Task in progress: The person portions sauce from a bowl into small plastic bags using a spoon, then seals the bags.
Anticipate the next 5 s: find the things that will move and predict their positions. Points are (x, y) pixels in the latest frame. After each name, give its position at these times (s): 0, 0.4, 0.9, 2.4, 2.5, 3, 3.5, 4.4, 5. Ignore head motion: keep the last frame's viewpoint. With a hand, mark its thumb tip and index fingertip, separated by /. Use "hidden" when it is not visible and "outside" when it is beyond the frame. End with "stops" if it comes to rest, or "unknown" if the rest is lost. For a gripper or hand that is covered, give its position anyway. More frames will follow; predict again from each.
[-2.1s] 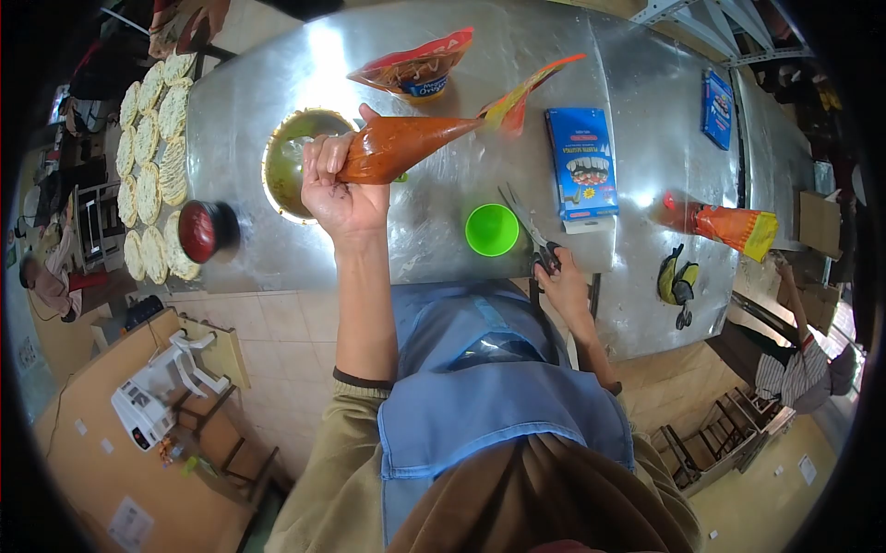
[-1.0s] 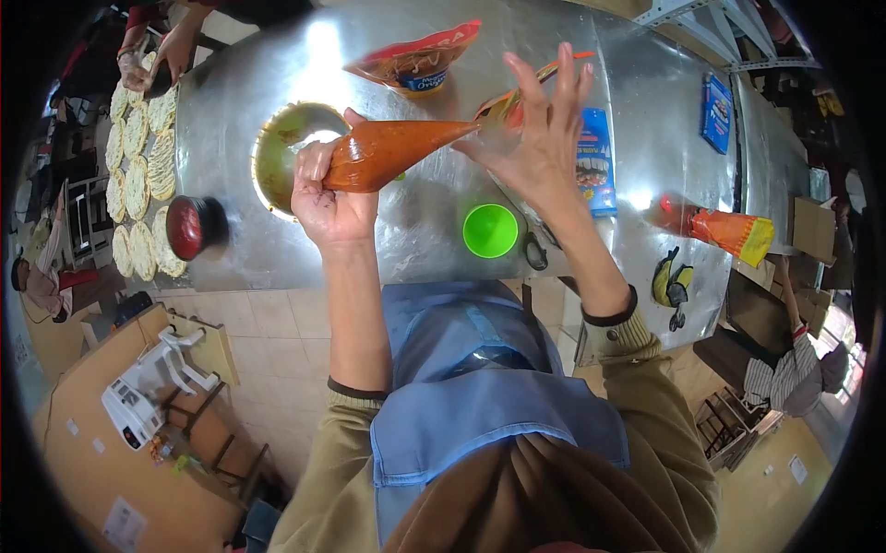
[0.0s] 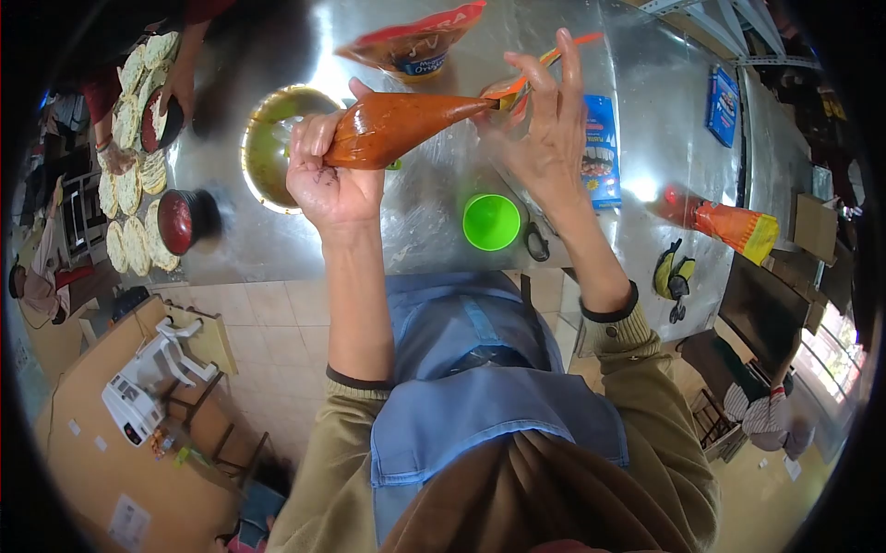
piping bag of orange sauce: (390, 127) (414, 120) (438, 109) (443, 169) (445, 165) (453, 167) (463, 152) stops
orange and yellow sauce pouch: (515, 91) (517, 95) (518, 112) (485, 143) (484, 145) (489, 141) (493, 134) (493, 137) (489, 146)
left hand: (313, 125)/(303, 160) (301, 103)/(321, 147) (284, 51)/(334, 98) (281, 29)/(384, 73) (282, 26)/(383, 69) (294, 18)/(403, 79) (313, 3)/(409, 63) outside/(411, 64) outside/(414, 72)

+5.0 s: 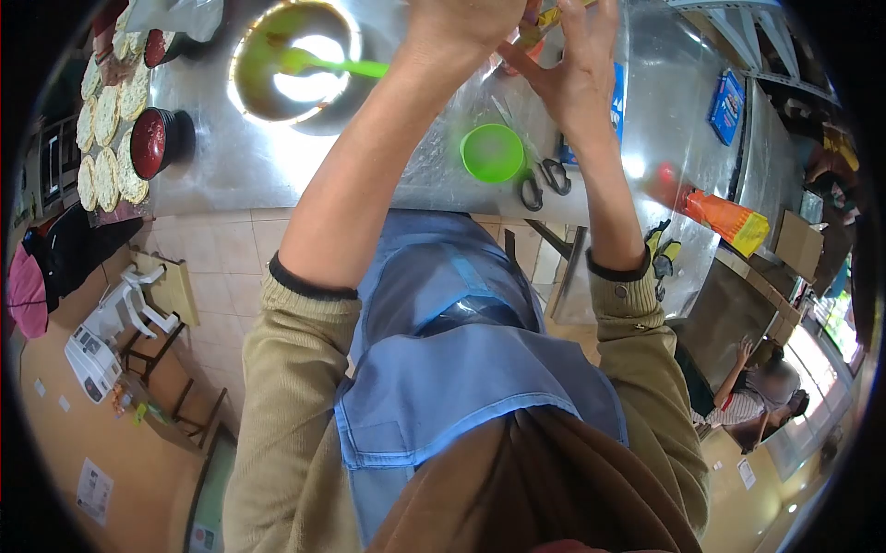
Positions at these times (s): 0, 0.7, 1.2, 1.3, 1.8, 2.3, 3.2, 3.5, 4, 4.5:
piping bag of orange sauce: (532, 10) (544, 11) (539, 6) (536, 5) (538, 10) (532, 14) (518, 26) (519, 27) hidden hidden
orange and yellow sauce pouch: (536, 30) (527, 52) (522, 52) (519, 52) (524, 52) (521, 52) (515, 57) (513, 59) (519, 61) (521, 61)
right hand: (515, 35)/outside (535, 27)/(535, 0) (531, 25)/outside (528, 27)/outside (539, 28)/(545, 5) (538, 21)/(540, 6) (529, 28)/(536, 3) (523, 28)/outside (530, 28)/(528, 2) (537, 27)/outside

